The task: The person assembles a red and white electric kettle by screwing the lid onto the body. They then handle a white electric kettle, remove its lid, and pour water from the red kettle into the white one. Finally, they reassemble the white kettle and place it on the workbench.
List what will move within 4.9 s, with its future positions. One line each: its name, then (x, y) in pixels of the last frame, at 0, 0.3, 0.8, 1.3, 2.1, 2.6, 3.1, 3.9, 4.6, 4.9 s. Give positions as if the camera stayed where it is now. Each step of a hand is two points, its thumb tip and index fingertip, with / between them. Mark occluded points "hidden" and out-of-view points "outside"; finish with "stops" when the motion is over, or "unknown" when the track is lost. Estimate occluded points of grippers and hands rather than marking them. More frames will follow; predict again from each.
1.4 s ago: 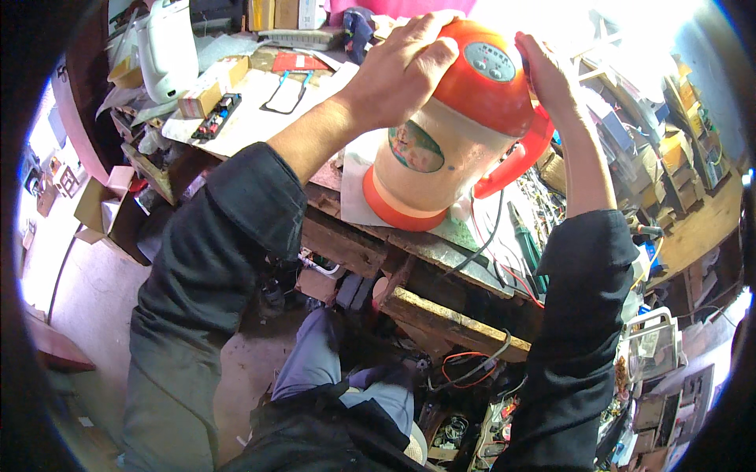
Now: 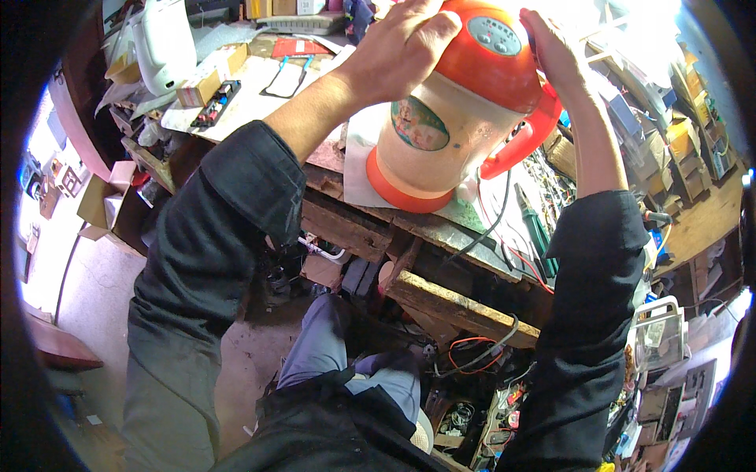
right hand: (525, 17)/(513, 23) (521, 11)/(518, 38) stops

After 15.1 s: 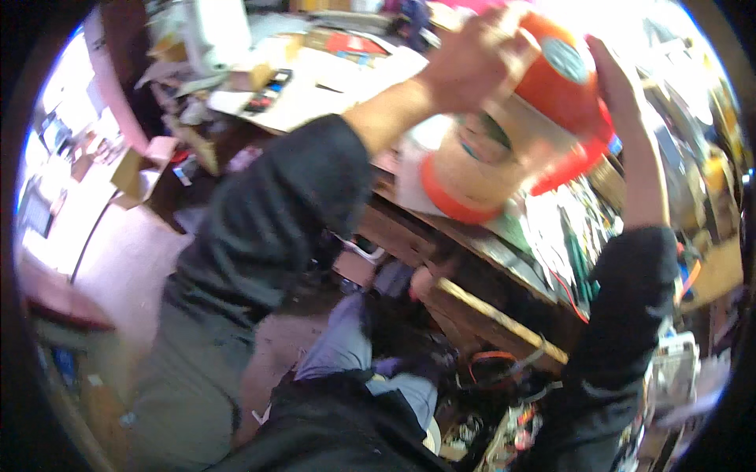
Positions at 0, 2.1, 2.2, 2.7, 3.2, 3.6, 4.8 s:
left hand: (542, 62)/(544, 35) (517, 24)/(519, 9) (527, 29)/(525, 14) (537, 26)/(527, 7) (546, 42)/(527, 15) (560, 49)/(540, 17) (492, 207)/(454, 110)
right hand: (607, 44)/(594, 53) (582, 302)/(567, 294) (560, 368)/(544, 366) (546, 362)/(541, 358) (552, 363)/(547, 358) (547, 366)/(542, 360) (637, 85)/(628, 74)

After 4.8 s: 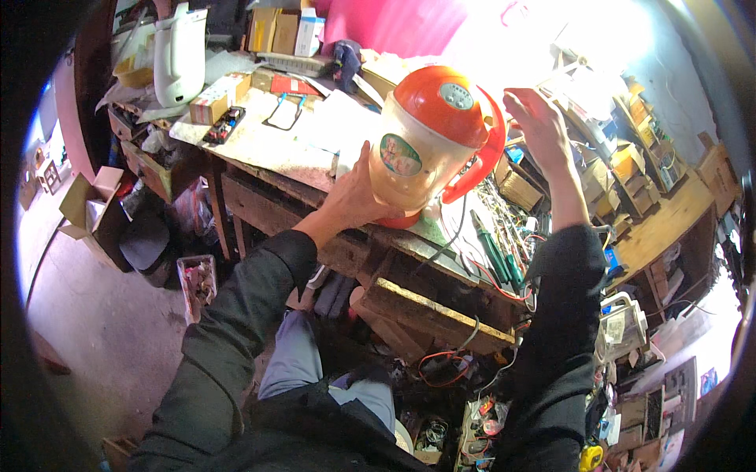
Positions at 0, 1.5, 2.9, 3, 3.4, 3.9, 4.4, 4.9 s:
orange-red domed kettle lid with white motor and heating unit: (442, 106) (522, 53) (513, 40) (509, 29) (379, 49) (227, 214) (222, 265) (213, 276)
left hand: (403, 214)/(366, 142) (398, 220)/(365, 150) (396, 209)/(364, 144) (391, 202)/(364, 149) (315, 301)/(325, 309) (198, 358)/(228, 342) (202, 280)/(220, 276) (185, 296)/(196, 297)
right hand: (508, 102)/(503, 95) (581, 44)/(578, 37) (570, 38)/(567, 41) (576, 33)/(572, 36) (486, 45)/(480, 39) (272, 181)/(290, 157) (231, 254)/(228, 212) (188, 337)/(186, 326)

